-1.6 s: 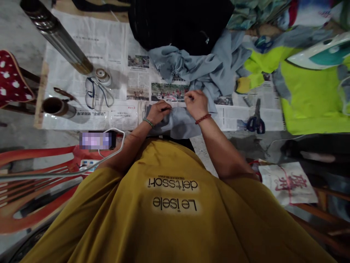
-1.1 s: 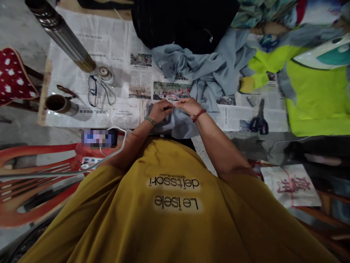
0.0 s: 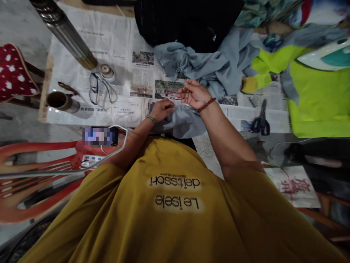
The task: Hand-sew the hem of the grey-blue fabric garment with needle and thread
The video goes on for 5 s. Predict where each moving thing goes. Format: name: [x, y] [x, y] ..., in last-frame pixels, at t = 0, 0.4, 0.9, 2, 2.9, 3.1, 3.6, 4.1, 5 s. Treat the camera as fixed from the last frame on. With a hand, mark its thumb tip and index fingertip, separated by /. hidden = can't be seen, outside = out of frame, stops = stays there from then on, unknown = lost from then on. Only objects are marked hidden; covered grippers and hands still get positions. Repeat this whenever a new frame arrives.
grey-blue fabric garment: [207, 76] [201, 82] [207, 81] [207, 82] [209, 83] [209, 82] [207, 80] stops
sewing needle with thread: [178, 90] [205, 71] [254, 49] [279, 44] [190, 108] [192, 107] [198, 97] [190, 97] [177, 97]
right hand: [180, 82]/[184, 84] [210, 68]/[209, 68] [268, 42]/[260, 41] [313, 29]/[313, 31] [188, 108]/[188, 109] [192, 108]/[190, 109] [198, 103]/[194, 97] unknown

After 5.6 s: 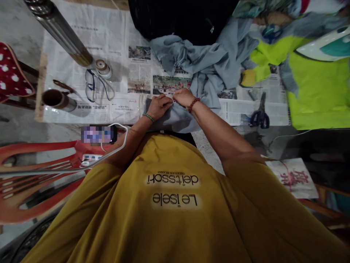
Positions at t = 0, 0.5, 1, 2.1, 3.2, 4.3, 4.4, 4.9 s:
grey-blue fabric garment: [205, 73] [205, 73] [206, 74] [206, 75] [208, 61] [207, 78] stops
sewing needle with thread: [173, 97] [174, 95] [176, 106] [172, 101] [193, 74] [177, 105] [172, 108] [172, 107]
right hand: [170, 97]/[173, 101] [174, 93]/[174, 98] [175, 109]/[173, 107] [171, 98]/[171, 102] [200, 69]/[197, 73] [176, 106]/[174, 108] [172, 111]/[169, 113] [173, 110]/[170, 111]

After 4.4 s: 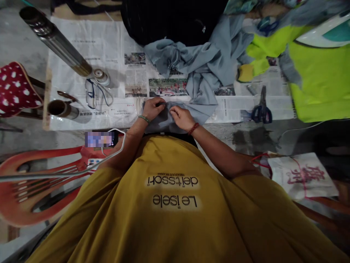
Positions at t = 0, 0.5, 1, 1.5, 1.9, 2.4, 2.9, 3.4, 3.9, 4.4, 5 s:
grey-blue fabric garment: [201, 77] [200, 77] [201, 77] [200, 76] [199, 76] [199, 75] [201, 76] [200, 75] [200, 73] [194, 82] [200, 79]
sewing needle with thread: [170, 110] [170, 109] [169, 106] [168, 106] [167, 106] [166, 107] [168, 102] [170, 98] [172, 89] [190, 64] [214, 44]
right hand: [169, 112]/[167, 114] [171, 112]/[168, 112] [170, 110]/[168, 111] [170, 108]/[167, 109] [168, 108]/[165, 109] [167, 106]/[166, 111] [166, 100]/[167, 101] [168, 96]/[168, 97] [176, 80]/[173, 82] [194, 69]/[187, 65] [216, 50]/[211, 45]

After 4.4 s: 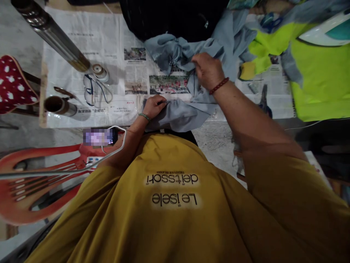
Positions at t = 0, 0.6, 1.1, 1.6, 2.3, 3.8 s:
grey-blue fabric garment: [196, 79] [201, 75] stops
sewing needle with thread: [192, 60] [217, 39] [185, 91] [186, 92] [172, 104] [169, 102]
left hand: [166, 102]/[165, 103] [165, 102]/[165, 103] [166, 105]/[167, 102] [163, 105]/[163, 107] [166, 110]/[166, 112] [167, 109]/[165, 110]
right hand: [195, 65]/[188, 62] [219, 46]/[213, 40] [184, 93]/[180, 92] [186, 93]/[181, 91] [176, 107]/[170, 105] [166, 98]/[170, 104]

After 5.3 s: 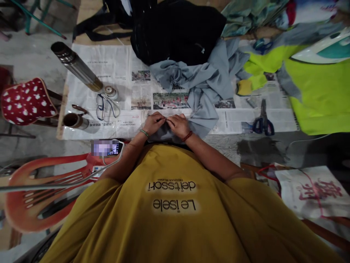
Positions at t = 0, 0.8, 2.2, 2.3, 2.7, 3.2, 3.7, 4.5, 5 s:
sewing needle with thread: [166, 119] [169, 114] [202, 65] [204, 62] [179, 108] [186, 106] [174, 122] [171, 120] [168, 119]
right hand: [166, 121]/[164, 122] [167, 113]/[169, 115] [202, 71]/[194, 69] [206, 68]/[195, 64] [180, 111]/[177, 108] [187, 111]/[183, 107] [175, 123]/[172, 123] [171, 123]/[170, 125] [169, 121]/[166, 124]

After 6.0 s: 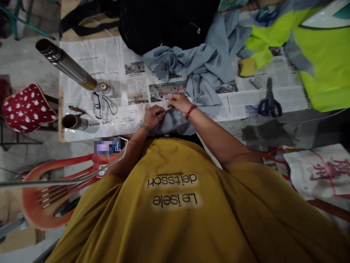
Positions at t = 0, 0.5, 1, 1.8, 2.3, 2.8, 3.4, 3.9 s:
sewing needle with thread: [167, 107] [168, 102] [164, 91] [178, 86] [180, 99] [173, 94] [169, 105] [176, 111]
left hand: [164, 111]/[164, 112] [164, 111]/[164, 112] [163, 112]/[163, 112] [163, 112]/[163, 111] [159, 115]/[159, 114] [159, 114]/[160, 113] [157, 116]/[160, 116] [159, 119]/[162, 120]
right hand: [166, 102]/[167, 104] [166, 97]/[169, 98] [167, 87]/[167, 87] [181, 87]/[176, 87] [179, 101]/[175, 98] [172, 96]/[168, 96] [171, 106]/[166, 106] [177, 113]/[171, 113]

